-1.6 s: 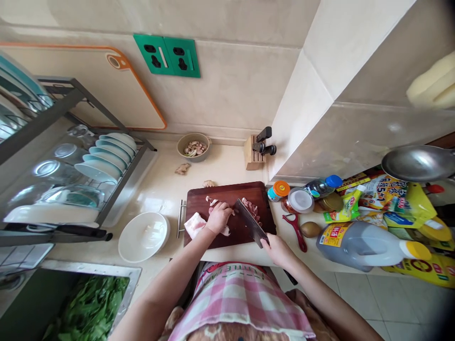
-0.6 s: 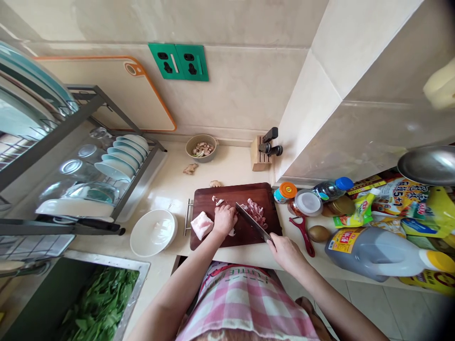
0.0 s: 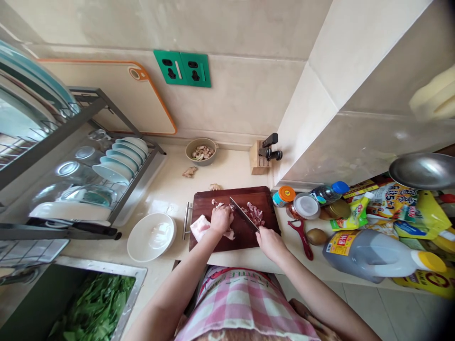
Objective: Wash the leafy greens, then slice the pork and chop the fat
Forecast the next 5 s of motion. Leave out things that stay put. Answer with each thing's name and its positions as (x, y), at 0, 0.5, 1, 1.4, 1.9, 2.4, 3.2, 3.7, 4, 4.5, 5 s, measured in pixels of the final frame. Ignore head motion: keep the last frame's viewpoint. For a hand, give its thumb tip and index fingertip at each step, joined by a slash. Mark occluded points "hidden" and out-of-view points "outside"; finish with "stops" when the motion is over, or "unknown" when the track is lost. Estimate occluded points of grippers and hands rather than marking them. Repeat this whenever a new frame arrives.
steel cleaver with black handle: (245, 216) (254, 217) (249, 218) (250, 217) (241, 209) (262, 227) (262, 230) (263, 231) (261, 229) (246, 212) (243, 209)
pork strip with fatty end: (229, 234) (229, 234) (229, 234) (229, 234) (229, 234) (229, 234) (231, 233) (240, 220) stops
small fatty pork piece: (231, 208) (233, 206) (232, 207) (233, 206) (231, 205) (219, 204) stops
left hand: (232, 212)/(231, 213) (232, 209)/(232, 210) (230, 209)/(231, 210) (233, 209)/(233, 208) (231, 210)/(232, 210) (212, 201)/(217, 200) (231, 230)/(234, 231) (242, 217)/(244, 218) stops
right hand: (258, 232)/(258, 234) (266, 235)/(266, 239) (263, 237)/(263, 239) (263, 236)/(262, 240) (252, 228)/(252, 230) (270, 242)/(270, 248) (274, 248)/(272, 250) (275, 250)/(272, 251) (277, 248)/(275, 252) (257, 231)/(257, 232) (256, 230)/(256, 231)

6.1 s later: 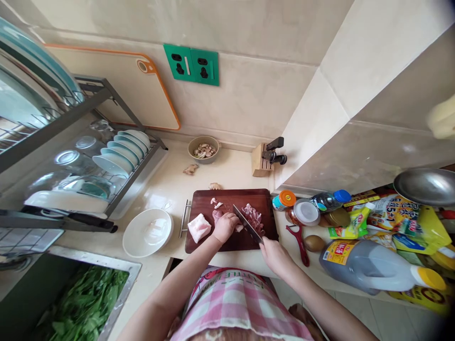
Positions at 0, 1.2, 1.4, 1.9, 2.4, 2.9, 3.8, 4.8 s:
steel cleaver with black handle: (249, 225) (246, 221) (237, 210) (254, 225) (247, 236) (253, 230) (249, 229) (250, 242)
pork strip with fatty end: (238, 226) (241, 229) (240, 230) (236, 226) (234, 225) (232, 220) (230, 221) (223, 229)
right hand: (260, 241)/(260, 244) (258, 239)/(258, 243) (249, 228)/(250, 231) (265, 242)/(264, 247) (268, 259)/(264, 261) (268, 249)/(267, 253) (263, 245)/(263, 249) (275, 260)/(271, 259)

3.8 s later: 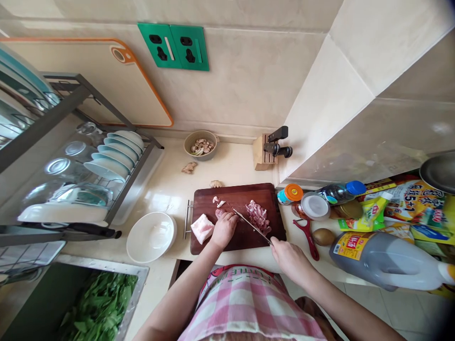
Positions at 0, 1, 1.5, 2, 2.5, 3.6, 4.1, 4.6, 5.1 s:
steel cleaver with black handle: (254, 226) (256, 240) (263, 229) (263, 230) (255, 227) (255, 224) (256, 229) (259, 228) (256, 223)
pork strip with fatty end: (234, 219) (227, 228) (233, 227) (242, 222) (243, 223) (242, 223) (241, 225) (243, 222) (245, 221)
left hand: (236, 220)/(240, 217) (239, 215)/(240, 214) (219, 210)/(219, 207) (244, 222)/(247, 219) (245, 226)/(249, 223) (241, 226)/(246, 223) (242, 227)/(245, 225) (246, 224)/(247, 224) (245, 223)/(248, 224)
right hand: (270, 243)/(270, 247) (283, 258)/(279, 256) (278, 247)/(279, 253) (279, 248)/(279, 254) (269, 245)/(267, 246) (270, 243)/(269, 245) (274, 247)/(274, 252) (276, 249)/(274, 251) (271, 241)/(270, 244)

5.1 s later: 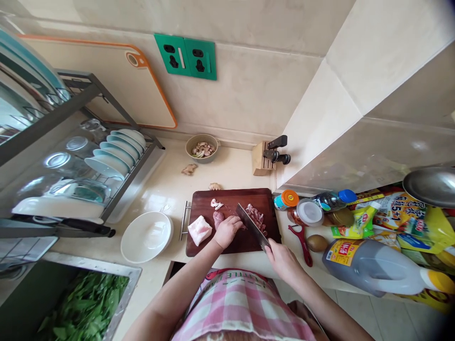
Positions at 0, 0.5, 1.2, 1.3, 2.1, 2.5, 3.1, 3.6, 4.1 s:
steel cleaver with black handle: (253, 227) (250, 221) (249, 220) (249, 226) (249, 228) (248, 225) (249, 227) (246, 220) (239, 209)
lean pork chunk: (218, 218) (218, 218) (219, 226) (220, 227) (240, 228) (233, 229) stops
left hand: (243, 227)/(245, 228) (241, 226)/(243, 227) (221, 222)/(222, 218) (221, 223)/(220, 218) (243, 227)/(244, 226) (239, 222)/(239, 223) stops
right hand: (267, 246)/(266, 249) (261, 239)/(260, 241) (261, 237)/(259, 243) (261, 238)/(260, 245) (259, 244)/(257, 244) (257, 240)/(256, 241) (262, 247)/(262, 249) (257, 240)/(258, 241) (249, 229)/(249, 230)

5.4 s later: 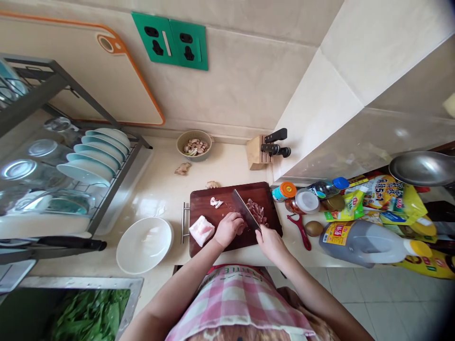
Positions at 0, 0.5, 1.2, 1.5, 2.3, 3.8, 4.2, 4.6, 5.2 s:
steel cleaver with black handle: (247, 211) (239, 201) (247, 213) (243, 214) (236, 201) (247, 225) (239, 206) (236, 209) (261, 209)
left hand: (244, 223)/(244, 225) (243, 223)/(245, 224) (248, 233)/(249, 231) (247, 229)/(249, 227) (245, 232)/(247, 230) (245, 231)/(247, 231) (244, 233)/(247, 231) (243, 230)/(245, 232) (239, 224)/(243, 223)
right hand: (258, 232)/(258, 234) (249, 218)/(249, 219) (260, 235)/(260, 238) (255, 233)/(255, 236) (248, 219)/(248, 222) (261, 241)/(261, 246) (249, 222)/(249, 225) (250, 228)/(250, 231) (273, 227)/(275, 235)

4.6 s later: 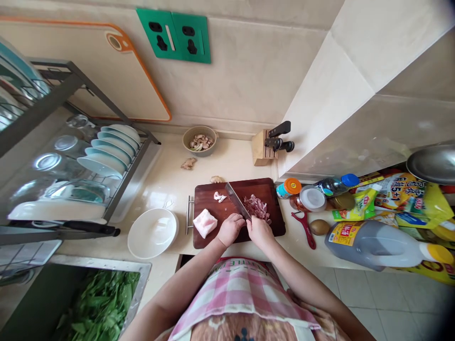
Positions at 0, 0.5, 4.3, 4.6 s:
steel cleaver with black handle: (238, 203) (263, 203) hidden hidden
empty white bowl: (153, 233) (153, 233) (39, 329) outside
left hand: (244, 224)/(246, 226) (240, 218)/(244, 217) outside outside
right hand: (251, 222)/(251, 225) (274, 221)/(276, 230) outside/(31, 327) outside

